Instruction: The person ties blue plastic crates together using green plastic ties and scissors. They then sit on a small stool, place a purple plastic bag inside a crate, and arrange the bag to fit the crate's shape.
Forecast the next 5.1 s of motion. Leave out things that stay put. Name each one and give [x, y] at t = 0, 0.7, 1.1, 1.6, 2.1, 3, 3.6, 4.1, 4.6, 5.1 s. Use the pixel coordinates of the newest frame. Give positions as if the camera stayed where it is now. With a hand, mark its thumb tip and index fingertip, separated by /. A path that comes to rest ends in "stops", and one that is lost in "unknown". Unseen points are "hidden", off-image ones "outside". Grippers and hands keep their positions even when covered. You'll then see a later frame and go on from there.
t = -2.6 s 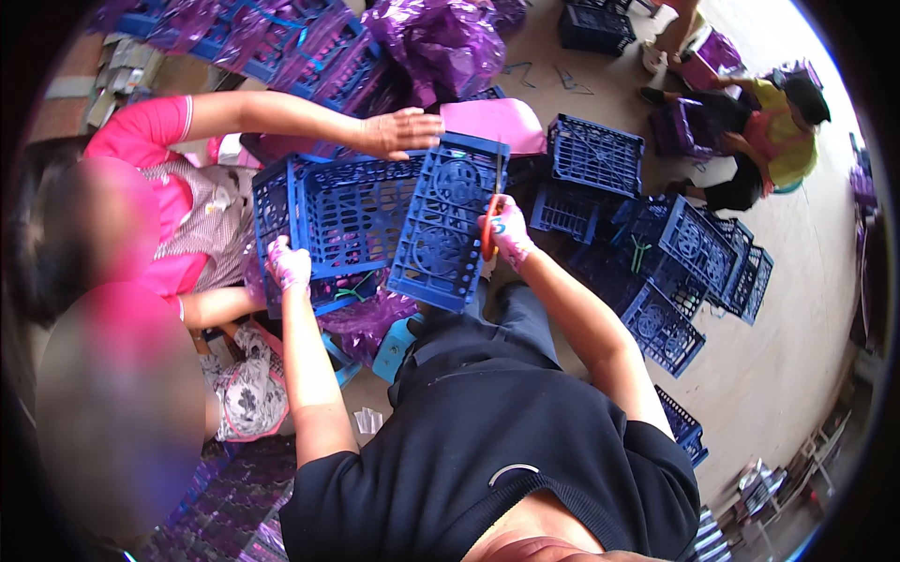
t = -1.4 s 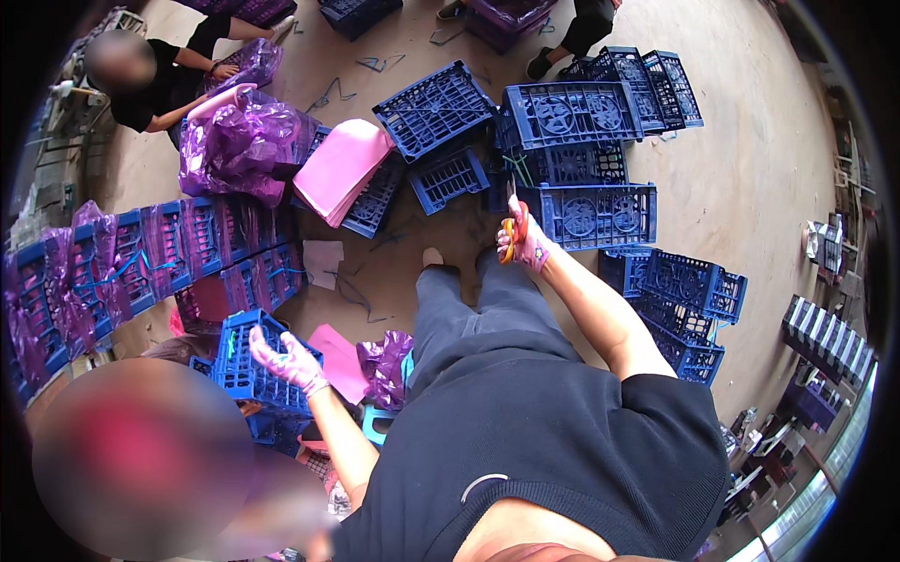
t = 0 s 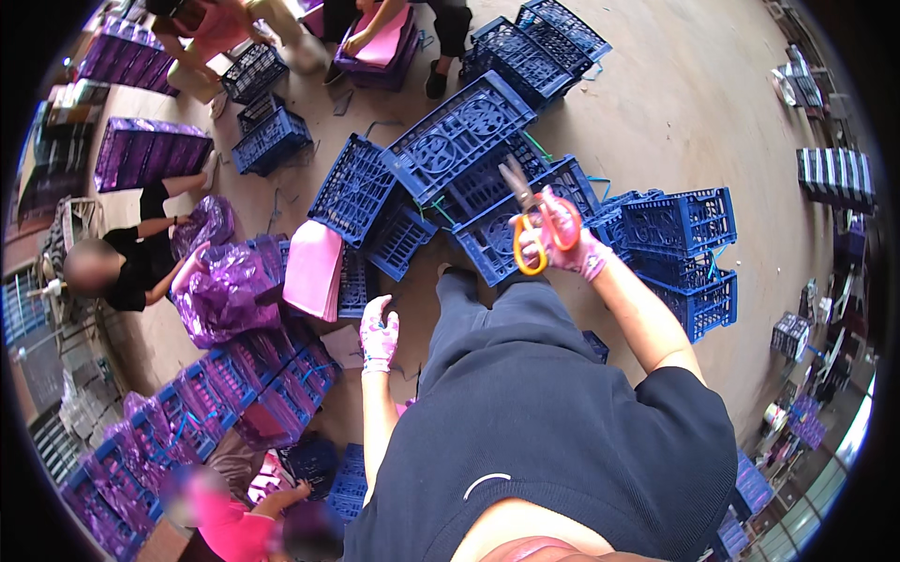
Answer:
orange-handled scissors: [533, 214] [563, 160] [555, 155] [546, 159] [553, 118] [473, 143] [396, 238] [361, 302] [352, 337] [351, 400]
bundle of blue plastic crates: [489, 178] [489, 178] [489, 178] [485, 178] [484, 189] [490, 189] [441, 254] [418, 282] [410, 304] [397, 379]
left hand: [394, 314]/[390, 297] [517, 250]/[491, 221] [511, 222]/[489, 190] [518, 223]/[504, 196] [524, 213]/[508, 209] [522, 222]/[511, 220] [465, 303]/[453, 299] [440, 316]/[428, 319] [425, 330]/[415, 336] [411, 394]/[406, 399]
right hand: [547, 190]/[517, 225] [563, 164]/[575, 164] [561, 158]/[570, 159] [551, 158]/[559, 161] [547, 124]/[543, 106] [489, 145]/[472, 132] [419, 224]/[380, 231] [365, 288]/[346, 300] [353, 334]/[344, 333] [352, 407]/[351, 401]

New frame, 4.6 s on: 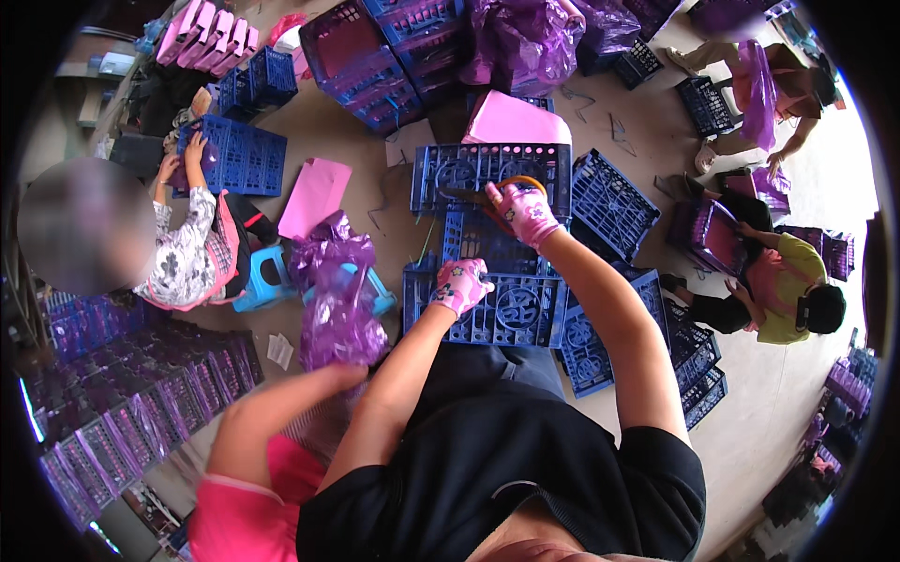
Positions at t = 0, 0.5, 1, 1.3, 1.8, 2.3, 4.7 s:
orange-handled scissors: [489, 198] [380, 166] [513, 211] [588, 293] [583, 294] [584, 275] [572, 400]
bundle of blue plastic crates: [489, 246] [389, 190] [391, 178] [452, 189] stops
bundle of blue plastic crates: [616, 334] [616, 334] [616, 334] [616, 334] [616, 334] [616, 334] [591, 320]
left hand: [490, 286]/[480, 271] [387, 243]/[377, 234] [376, 205]/[371, 199] [415, 212]/[416, 204] [447, 293]/[448, 288] [457, 290]/[460, 286] [623, 297]/[615, 300]
right hand: [495, 201]/[493, 188] [372, 168]/[378, 166] [503, 214]/[518, 212] [574, 291]/[588, 302] [585, 297]/[589, 303] [581, 276]/[583, 282] [571, 396]/[574, 398]

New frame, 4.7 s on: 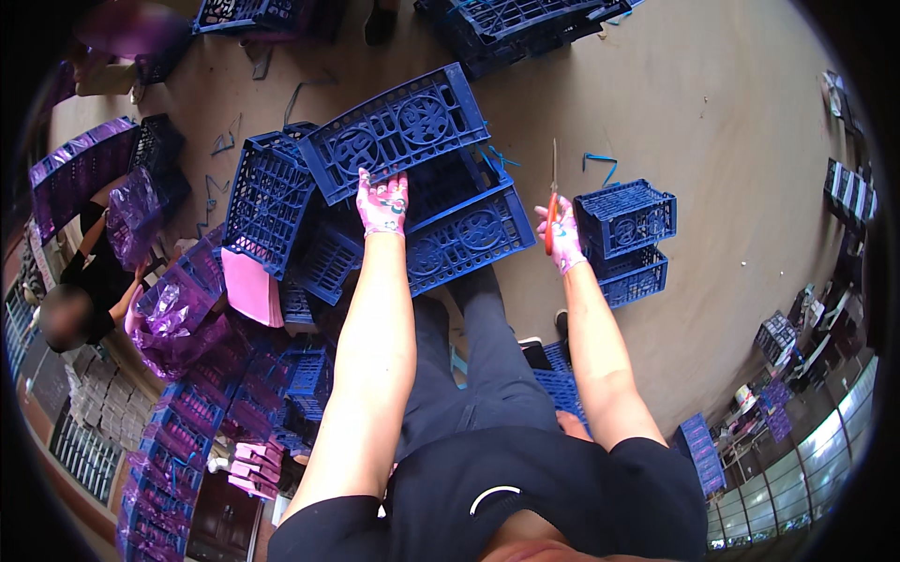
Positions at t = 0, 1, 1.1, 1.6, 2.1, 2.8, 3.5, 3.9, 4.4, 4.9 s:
orange-handled scissors: [553, 205] [506, 337] [448, 349] [314, 344] [393, 296] [503, 166] [489, 157] [501, 175] [390, 199] [395, 200]
bundle of blue plastic crates: [425, 183] [372, 296] [342, 331] [325, 357] stops
left hand: [364, 172]/[378, 169] [322, 381]/[320, 385] [302, 412]/[303, 419] [304, 414]/[302, 406] [320, 360]/[321, 350] [454, 316]/[431, 303] [455, 325]/[439, 308] [452, 325]/[438, 311] [442, 325]/[430, 313] [440, 330]/[429, 319]
right hand: [543, 212]/[553, 195] [499, 348]/[495, 301] [444, 362]/[429, 318] [324, 358]/[311, 339] [385, 306]/[395, 296] [498, 171]/[516, 157] [484, 156]/[501, 153] [493, 187]/[512, 164] [381, 206]/[401, 195] [385, 206]/[404, 190]

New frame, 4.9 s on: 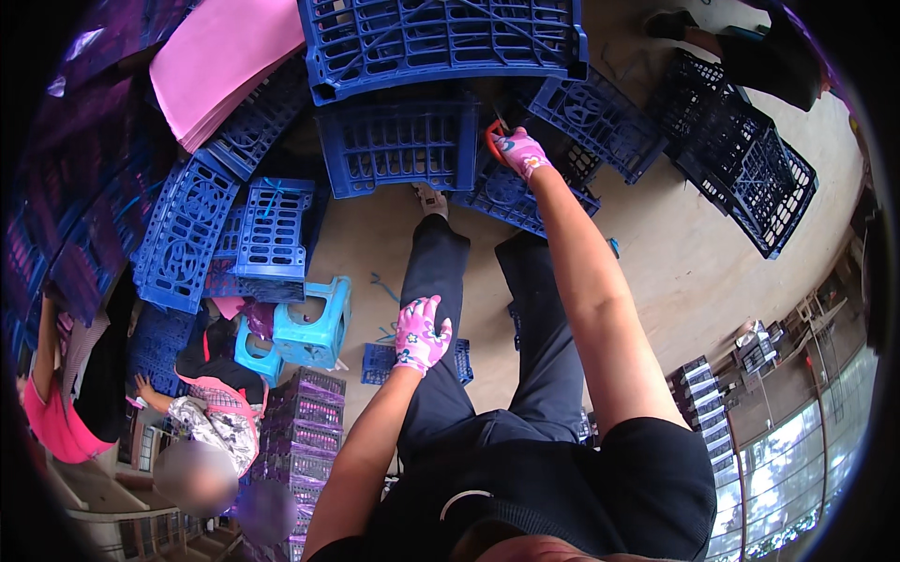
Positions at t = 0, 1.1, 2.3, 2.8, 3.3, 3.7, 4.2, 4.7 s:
orange-handled scissors: [496, 136] [539, 158] [634, 69] [449, 70] [553, 72] [346, 108] [368, 57] [382, 54]
right hand: [488, 134]/[509, 137] [535, 161]/[526, 157] [613, 59]/[621, 52] [479, 81]/[450, 48] [545, 101]/[551, 55] [325, 97]/[353, 122] [350, 43]/[369, 66] [374, 48]/[385, 59]

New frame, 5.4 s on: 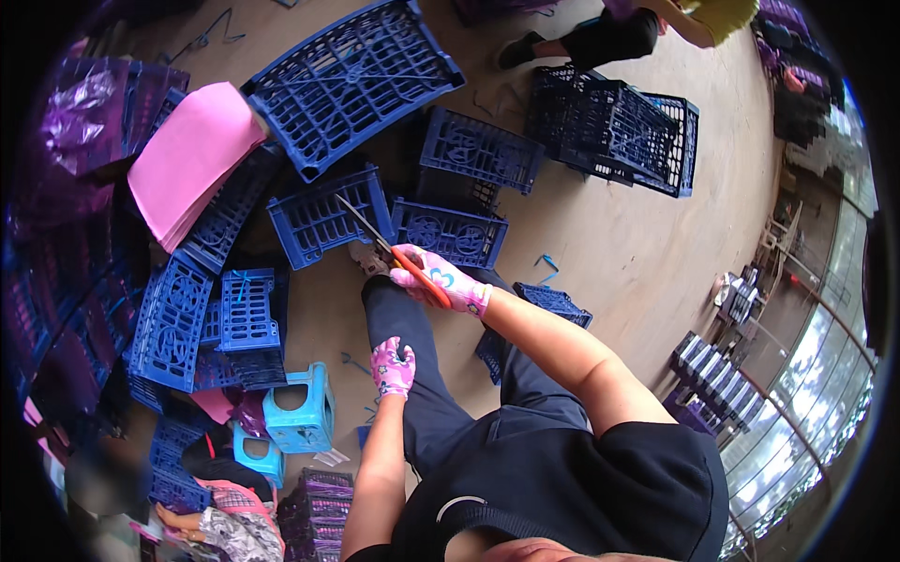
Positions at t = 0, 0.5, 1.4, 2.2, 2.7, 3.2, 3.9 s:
orange-handled scissors: [397, 254] [556, 366] [516, 387] [493, 342] [552, 384] [559, 354] [546, 369]
left hand: [408, 349]/[398, 340] [391, 371]/[377, 352] [443, 393]/[440, 373] [439, 413]/[439, 396] [446, 411]/[444, 397] [454, 413]/[454, 399] [461, 412]/[457, 398]
right hand: [392, 276]/[388, 260] [550, 359]/[551, 364] [516, 389]/[522, 389] [493, 345]/[493, 343] [558, 386]/[548, 383] [573, 354]/[558, 353] [544, 366]/[545, 362]

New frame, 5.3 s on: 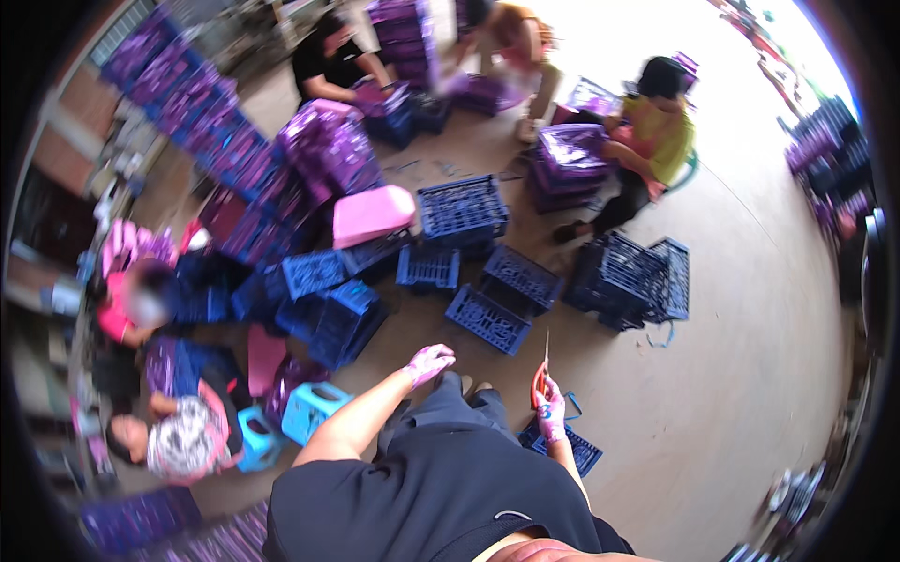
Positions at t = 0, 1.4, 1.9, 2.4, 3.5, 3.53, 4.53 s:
orange-handled scissors: [543, 377] [296, 398] [341, 446] [349, 458] [331, 466] [329, 461] [346, 415]
light blue plastic stool: [315, 413] [315, 413] [315, 413] [315, 413] [400, 407] [405, 409] [410, 434]
left hand: [453, 361]/[452, 355] [300, 404]/[298, 400] [348, 453]/[350, 450] [358, 470]/[356, 467] [340, 471]/[338, 472] [338, 468]/[335, 468] [343, 433]/[343, 427]
right hand: [534, 393]/[542, 380] [382, 376]/[377, 363] [391, 374]/[385, 367] [358, 395]/[362, 392] [436, 406]/[436, 399] [439, 411]/[440, 406] [352, 420]/[349, 409]

